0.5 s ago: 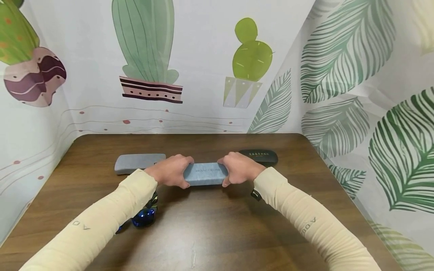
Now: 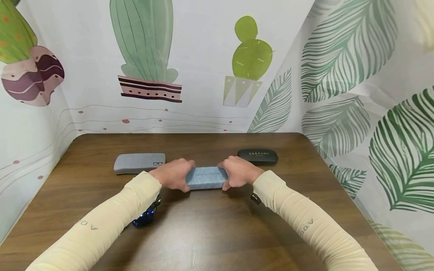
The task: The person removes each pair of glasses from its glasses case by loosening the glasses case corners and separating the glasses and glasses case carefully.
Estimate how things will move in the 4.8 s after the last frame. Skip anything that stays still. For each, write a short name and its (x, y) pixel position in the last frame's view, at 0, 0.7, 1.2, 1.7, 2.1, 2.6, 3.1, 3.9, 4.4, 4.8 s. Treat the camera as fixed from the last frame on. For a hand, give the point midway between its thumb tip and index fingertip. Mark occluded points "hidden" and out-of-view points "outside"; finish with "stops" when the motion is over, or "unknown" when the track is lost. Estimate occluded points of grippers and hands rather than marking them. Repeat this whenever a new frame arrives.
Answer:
right hand: (222, 180) (222, 180) (223, 181) (224, 181) (226, 181) (224, 179) (225, 177) (222, 176) (221, 172) (221, 170)

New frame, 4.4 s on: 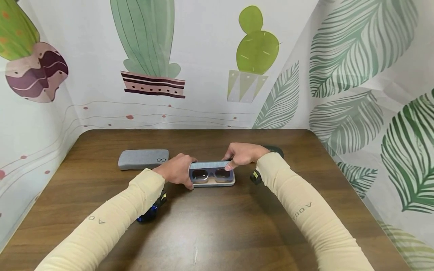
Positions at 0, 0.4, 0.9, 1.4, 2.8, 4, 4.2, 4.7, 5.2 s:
right hand: (225, 169) (225, 168) (225, 167) (219, 167) (211, 177) (215, 176) (215, 175) (217, 176) (220, 178)

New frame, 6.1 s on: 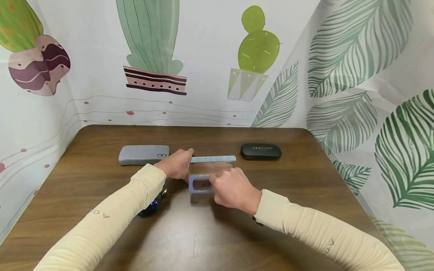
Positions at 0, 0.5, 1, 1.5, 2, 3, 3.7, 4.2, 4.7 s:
blue rectangular-framed glasses: (211, 184) (210, 189) (208, 194) (207, 199) stops
right hand: (220, 186) (218, 191) (214, 195) (214, 199) (212, 197) (202, 191) (219, 170) (229, 155) (229, 155)

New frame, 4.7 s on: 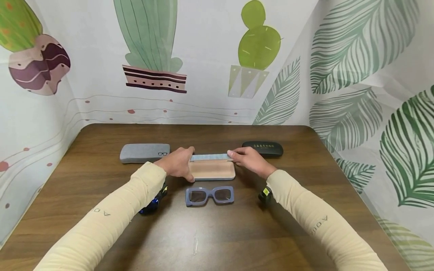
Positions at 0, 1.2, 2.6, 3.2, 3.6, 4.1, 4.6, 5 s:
light blue glasses case: (212, 167) (212, 168) (211, 167) (211, 167) (212, 167) (212, 169) (212, 159) (212, 149)
left hand: (196, 167) (196, 169) (196, 169) (197, 169) (197, 168) (197, 169) (196, 161) (195, 151)
right hand: (230, 153) (229, 160) (229, 165) (229, 165) (228, 166) (228, 168) (228, 160) (229, 149)

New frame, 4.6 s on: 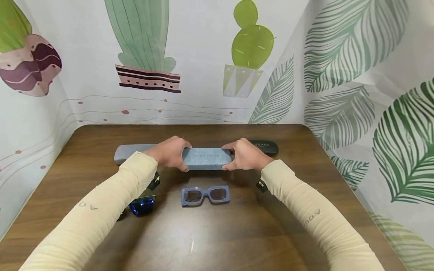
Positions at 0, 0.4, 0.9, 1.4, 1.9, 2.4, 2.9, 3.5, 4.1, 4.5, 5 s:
light blue glasses case: (207, 159) (207, 149) (204, 136) (204, 132) (205, 136) (204, 143) (203, 146) (203, 148) (203, 148) (207, 148) (207, 148)
left hand: (191, 160) (190, 151) (188, 139) (188, 136) (189, 139) (188, 145) (188, 149) (188, 151) (188, 149) (197, 144) (211, 141)
right hand: (223, 159) (224, 149) (222, 138) (222, 133) (221, 138) (219, 144) (218, 147) (217, 149) (217, 149) (218, 146) (231, 143)

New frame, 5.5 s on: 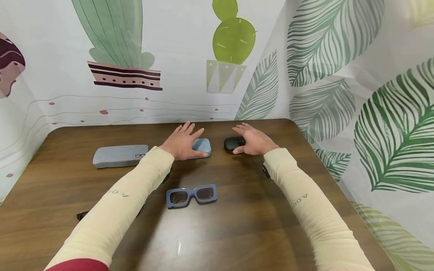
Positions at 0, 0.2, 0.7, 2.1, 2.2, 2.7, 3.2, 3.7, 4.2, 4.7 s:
black glasses case: (240, 144) (240, 144) (240, 144) (253, 140) (254, 140) (256, 140) (260, 141) (267, 147) (269, 154) (268, 159)
left hand: (206, 141) (211, 141) (223, 145) (235, 142) (235, 141) (237, 141) (239, 140) (241, 145) (242, 150) (241, 154)
right hand: (235, 140) (244, 141) (255, 143) (256, 141) (256, 141) (258, 141) (260, 140) (263, 143) (263, 148) (262, 153)

